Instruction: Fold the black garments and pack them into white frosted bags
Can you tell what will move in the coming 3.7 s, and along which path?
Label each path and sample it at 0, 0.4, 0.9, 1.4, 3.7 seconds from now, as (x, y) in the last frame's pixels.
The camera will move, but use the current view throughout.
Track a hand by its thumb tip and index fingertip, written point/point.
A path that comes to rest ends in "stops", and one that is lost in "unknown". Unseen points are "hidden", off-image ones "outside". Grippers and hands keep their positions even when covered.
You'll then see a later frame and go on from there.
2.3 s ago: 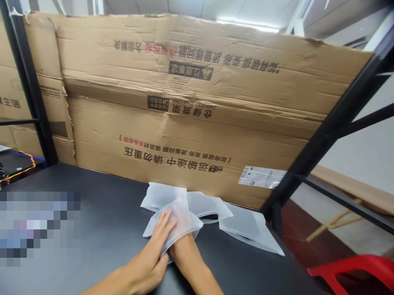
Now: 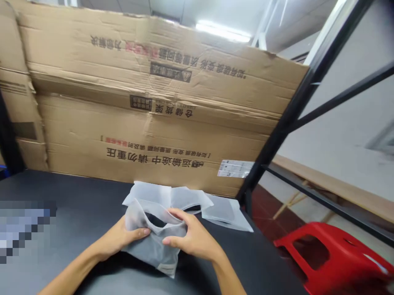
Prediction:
white frosted bag: (154, 239) (160, 248) (224, 191) (218, 201) (218, 201)
black garment: (155, 220) (161, 234) (221, 197) (215, 207) hidden
white frosted bag: (148, 194) (148, 194) (151, 197) (149, 199) (139, 194)
black garment: hidden hidden hidden (146, 206) (145, 236)
left hand: (149, 229)/(155, 213) (158, 234)/(162, 221) (135, 200)/(137, 192) (137, 201)/(140, 196) (141, 200)/(149, 213)
right hand: (164, 241)/(164, 211) (169, 251)/(169, 236) (237, 208)/(230, 199) (166, 217)/(161, 213) (171, 221)/(166, 223)

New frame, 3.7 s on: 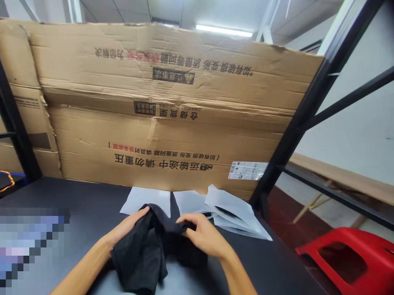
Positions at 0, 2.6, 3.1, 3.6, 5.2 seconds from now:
black garment: (154, 246) (174, 260) (168, 262) (156, 264) (174, 279)
left hand: (149, 208)/(157, 221) (131, 283)/(144, 261) (131, 275)/(143, 260) (166, 291)/(177, 277) (190, 283)/(206, 268)

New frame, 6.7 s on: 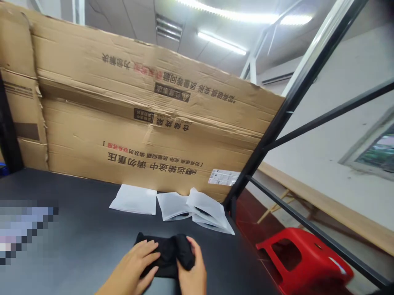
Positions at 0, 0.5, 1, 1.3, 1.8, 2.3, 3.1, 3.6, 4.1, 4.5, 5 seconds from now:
black garment: (165, 254) (173, 244) (164, 259) (162, 232) (159, 200) (127, 217) (136, 209) (132, 211) (134, 208) (134, 210) (135, 206)
left hand: (153, 267)/(162, 252) (145, 261)/(152, 247) (161, 251)/(160, 247) (157, 230)/(160, 219) (127, 207)/(128, 208) (125, 202)/(126, 206) (129, 206)/(135, 202) (122, 205)/(133, 199) (124, 204)/(129, 197) (117, 196)/(121, 191) (121, 196)/(125, 194)
right hand: (180, 252)/(186, 237) (178, 263)/(164, 244) (172, 256)/(175, 239) (165, 230)/(163, 222) (155, 205)/(157, 196) (135, 215)/(124, 210) (148, 210)/(143, 193) (137, 212)/(136, 199) (141, 206)/(138, 205) (135, 211)/(134, 200) (141, 207)/(139, 198)

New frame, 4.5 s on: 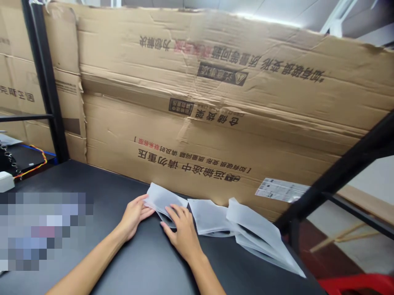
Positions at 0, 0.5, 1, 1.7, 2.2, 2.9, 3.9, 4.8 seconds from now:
white frosted bag: (165, 202) (165, 201) (160, 202) (164, 203) (162, 208) (160, 204) (148, 198) (148, 198)
black garment: (165, 219) (166, 213) (157, 211) hidden hidden hidden hidden hidden
white frosted bag: (210, 217) (210, 217) (210, 217) (210, 217) (210, 217) (210, 217) (186, 230) (182, 223)
black garment: hidden hidden hidden hidden hidden hidden (192, 239) (214, 283)
left hand: (147, 199)/(150, 194) (151, 199)/(155, 198) (141, 199)/(146, 193) (160, 210)/(162, 212) (155, 210)/(160, 214) (147, 208)/(141, 189) (163, 230)/(170, 207) (159, 223)/(168, 217)
right hand: (166, 221)/(165, 207) (172, 217)/(170, 204) (175, 221)/(169, 207) (179, 216)/(174, 204) (177, 219)/(172, 202) (159, 226)/(170, 199) (200, 220)/(194, 220) (208, 243)/(205, 238)

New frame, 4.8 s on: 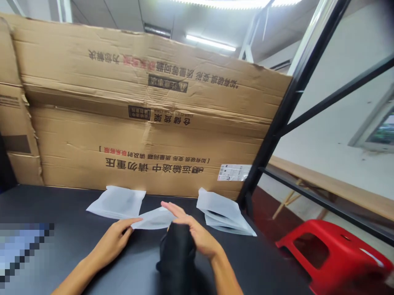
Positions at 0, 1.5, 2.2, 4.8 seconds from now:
white frosted bag: (153, 218) (166, 215) stops
black garment: (177, 258) (169, 243) (164, 252) (155, 285)
left hand: (133, 226)/(143, 219) (147, 253)/(157, 231) (138, 257)/(145, 235) (130, 233)/(124, 246)
right hand: (172, 227)/(170, 224) (190, 199)/(183, 203) (187, 253)/(182, 226) (200, 252)/(191, 247)

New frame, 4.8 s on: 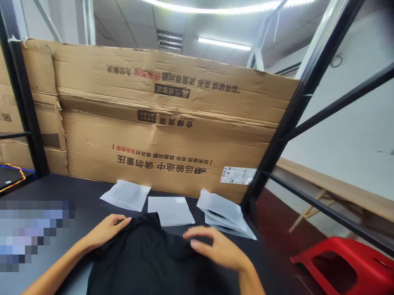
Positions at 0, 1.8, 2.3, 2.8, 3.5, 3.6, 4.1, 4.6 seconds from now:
black garment: (151, 261) (155, 280) (162, 271) (180, 255) (175, 247) (175, 242) (174, 240) (160, 245)
left hand: (134, 218)/(129, 229) (113, 253)/(118, 252) (171, 270)/(182, 258) (167, 250)/(176, 237) (162, 244)/(171, 234) (161, 242)/(169, 232) (159, 242)/(163, 230) (156, 233)/(162, 226)

